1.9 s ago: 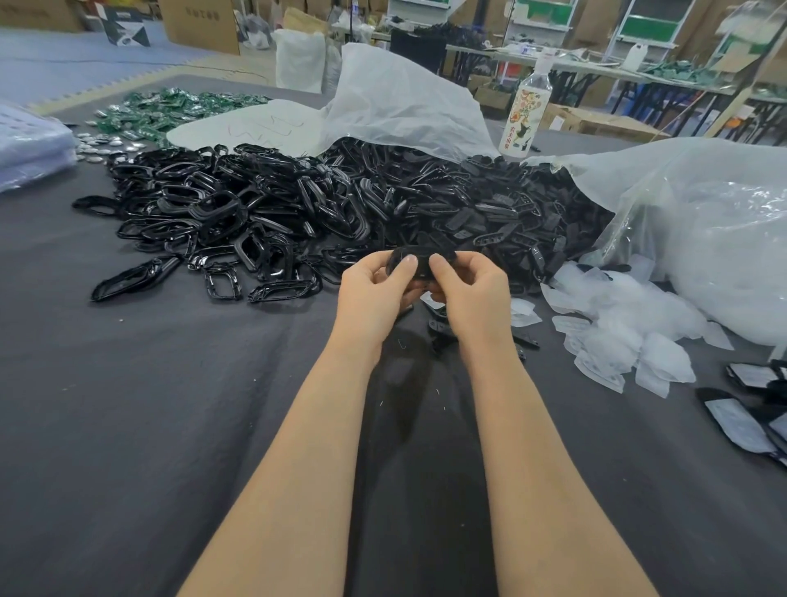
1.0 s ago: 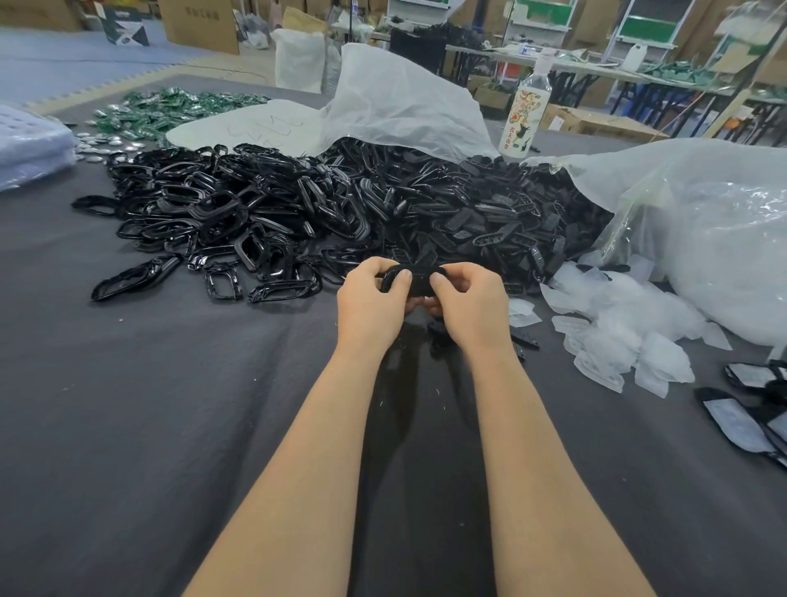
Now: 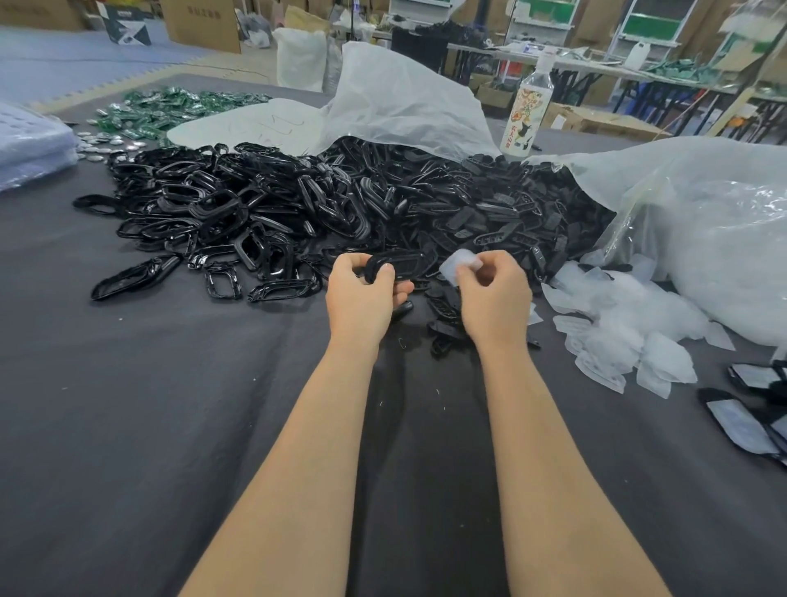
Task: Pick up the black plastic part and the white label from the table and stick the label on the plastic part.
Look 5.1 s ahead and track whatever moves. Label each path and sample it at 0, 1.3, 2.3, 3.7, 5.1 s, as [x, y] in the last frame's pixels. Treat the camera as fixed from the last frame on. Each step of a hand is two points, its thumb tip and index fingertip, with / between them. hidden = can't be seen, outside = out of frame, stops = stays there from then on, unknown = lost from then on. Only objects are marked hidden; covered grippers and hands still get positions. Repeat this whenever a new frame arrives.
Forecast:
black plastic key-fob shell: [396, 265] [406, 266] [420, 262] [422, 275] [422, 278]
translucent white label: [459, 265] [447, 254] [420, 261] [422, 274] [424, 277]
left hand: [384, 260]/[377, 257] [388, 263]/[391, 249] [404, 261]/[401, 246] [419, 273]/[417, 263] [410, 273]/[420, 262]
right hand: [465, 263]/[463, 267] [457, 255]/[467, 245] [438, 256]/[455, 244] [437, 269]/[429, 268] [440, 276]/[435, 269]

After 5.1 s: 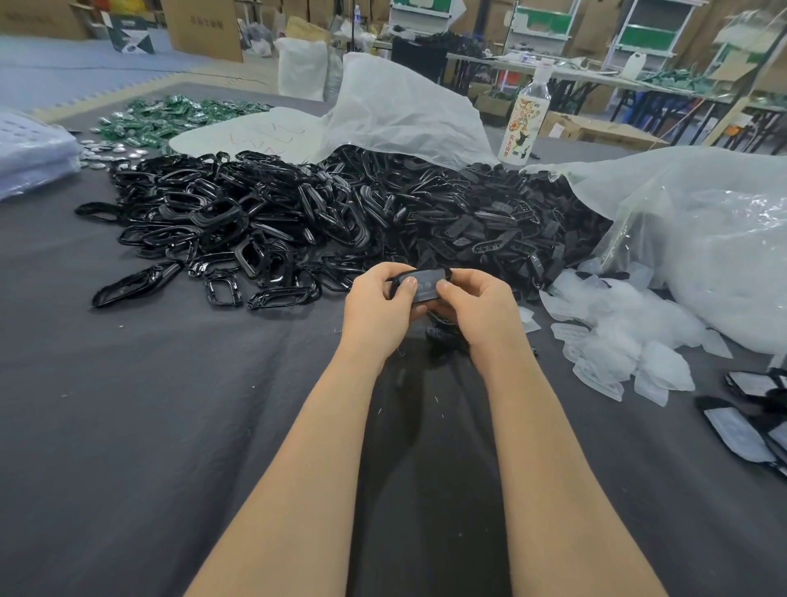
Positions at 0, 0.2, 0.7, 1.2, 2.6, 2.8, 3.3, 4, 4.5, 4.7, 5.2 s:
right hand: [439, 284]/[434, 277] [441, 285]/[437, 279] [437, 285]/[435, 275] [430, 289]/[425, 283] [435, 296]/[436, 280] [431, 297]/[432, 284] [438, 280]/[435, 277] [425, 277]/[419, 276] [426, 280]/[421, 280] [431, 279]/[428, 280] [450, 276]/[437, 275]

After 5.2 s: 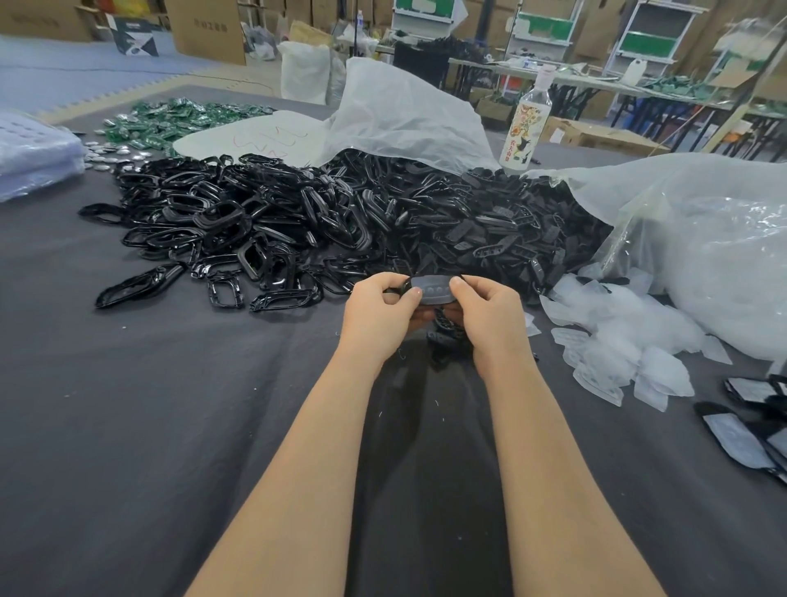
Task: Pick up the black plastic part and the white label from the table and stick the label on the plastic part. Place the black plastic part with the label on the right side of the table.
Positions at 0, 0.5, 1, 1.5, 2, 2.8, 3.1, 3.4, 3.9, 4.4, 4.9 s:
black plastic key-fob shell: [430, 289] [429, 288] [426, 288] [425, 286] [427, 286] [429, 291] [426, 295] [565, 305] outside outside outside
translucent white label: [432, 289] [432, 288] [428, 288] [426, 285] [429, 286] [430, 291] [426, 295] [567, 306] outside outside outside
left hand: [415, 290]/[420, 283] [418, 294]/[422, 278] [409, 297]/[420, 281] [417, 301]/[425, 284] [407, 287]/[420, 279] [415, 285]/[416, 278] [414, 293]/[415, 291] [555, 299]/[546, 296] outside/[751, 383] [710, 322]/[694, 312] [392, 280]/[390, 273]
right hand: [451, 280]/[438, 279] [445, 292]/[443, 283] [446, 299]/[437, 287] [440, 297]/[440, 286] [451, 290]/[448, 283] [444, 282]/[446, 277] [446, 289]/[440, 286] [592, 308]/[593, 303] outside [709, 343]/[719, 348] [429, 304]/[430, 289]

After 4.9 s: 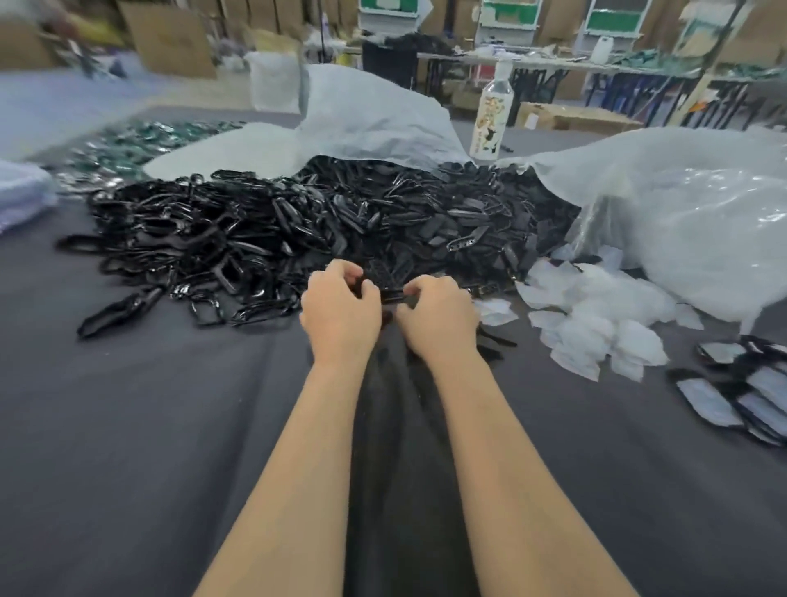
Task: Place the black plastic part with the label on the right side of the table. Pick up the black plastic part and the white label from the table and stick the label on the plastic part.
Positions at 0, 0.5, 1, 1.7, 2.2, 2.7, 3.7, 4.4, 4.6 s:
black plastic key-fob shell: [369, 322] [369, 322] [377, 327] [381, 321] [391, 288] [382, 282] [390, 279] stops
black plastic button insert: hidden [412, 300] [444, 285] [412, 301] [421, 283] [435, 278] [398, 276] stops
left hand: [364, 282]/[362, 275] [350, 312]/[356, 300] [362, 314]/[354, 306] [384, 326]/[359, 305] [408, 286]/[399, 262] [373, 278]/[376, 266] [381, 281]/[394, 276] [387, 281]/[402, 279] [391, 283]/[399, 281]
right hand: [403, 301]/[404, 286] [412, 302]/[411, 284] [429, 277]/[426, 277] [404, 300]/[396, 287] [422, 271]/[420, 275] [429, 267]/[436, 262] [415, 267]/[415, 261] [414, 275]/[417, 268] [410, 278]/[415, 270]

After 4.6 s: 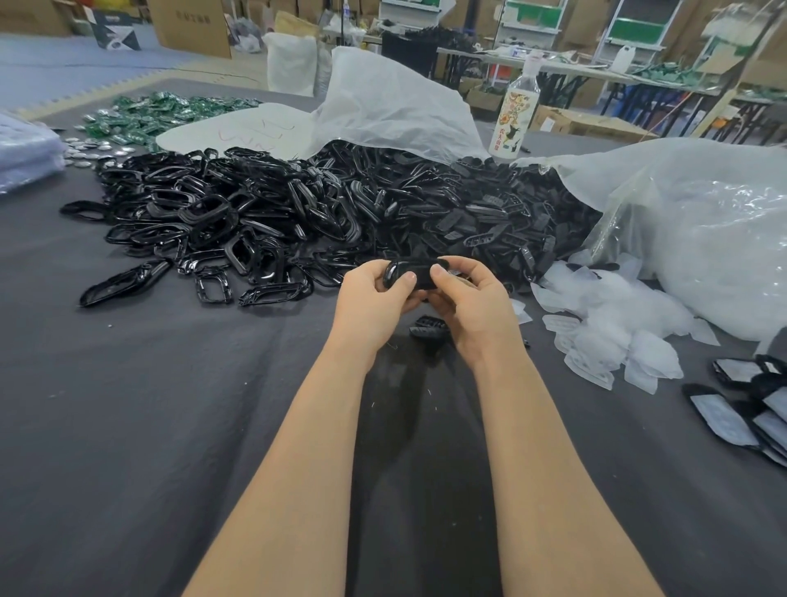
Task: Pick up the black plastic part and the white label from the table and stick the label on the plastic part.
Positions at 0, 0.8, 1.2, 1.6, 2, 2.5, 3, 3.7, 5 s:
left hand: [410, 274]/[419, 273] [400, 273]/[421, 270] [391, 274]/[413, 268] [394, 276]/[411, 276] [399, 280]/[415, 282] [398, 281]/[404, 282] [397, 275]/[402, 270] [412, 275]/[421, 272] [388, 276]/[393, 269]
right hand: [429, 271]/[436, 263] [438, 266]/[437, 261] [434, 266]/[427, 257] [425, 273]/[424, 265] [432, 273]/[435, 267] [458, 272]/[452, 269] [515, 292]/[504, 291] [439, 278]/[437, 272] [458, 285]/[471, 299]

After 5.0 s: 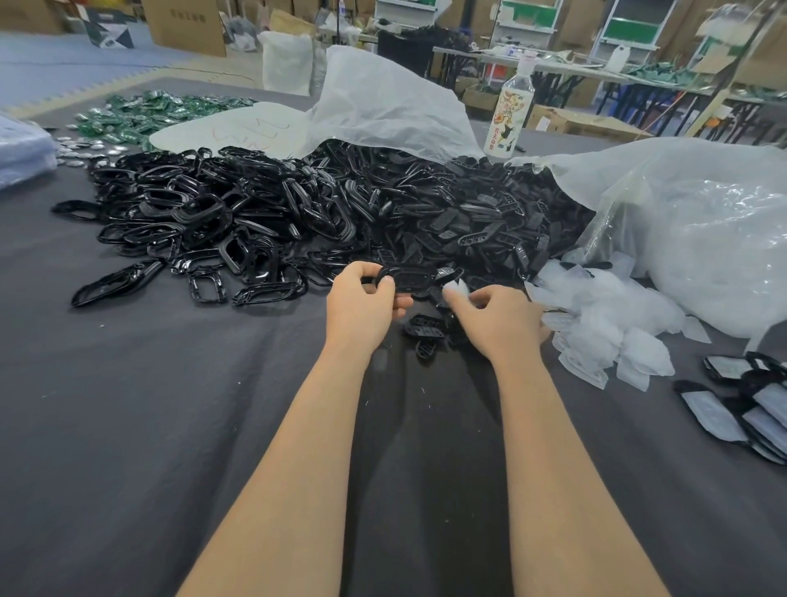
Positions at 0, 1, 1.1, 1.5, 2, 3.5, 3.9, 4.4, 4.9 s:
black plastic key-fob shell: [405, 278] [405, 279] [404, 278] [404, 278] [405, 281] [403, 279] [403, 277] [416, 277] [422, 276]
translucent white label: [456, 289] [449, 297] [447, 295] [452, 301] [453, 265] [444, 263] [428, 272] [425, 277] [423, 276]
left hand: [382, 275]/[386, 268] [383, 276]/[387, 269] [384, 276]/[386, 270] [383, 278]/[386, 270] [384, 277]/[386, 270] [382, 276]/[386, 269] [383, 275]/[386, 266] [404, 273]/[406, 261] [407, 276]/[403, 267]
right hand: [452, 284]/[465, 298] [460, 291]/[459, 292] [449, 289]/[457, 292] [473, 294]/[462, 296] [453, 274]/[457, 264] [455, 268]/[452, 261] [449, 267]/[446, 267] [444, 269]/[440, 268] [441, 267]/[455, 250]

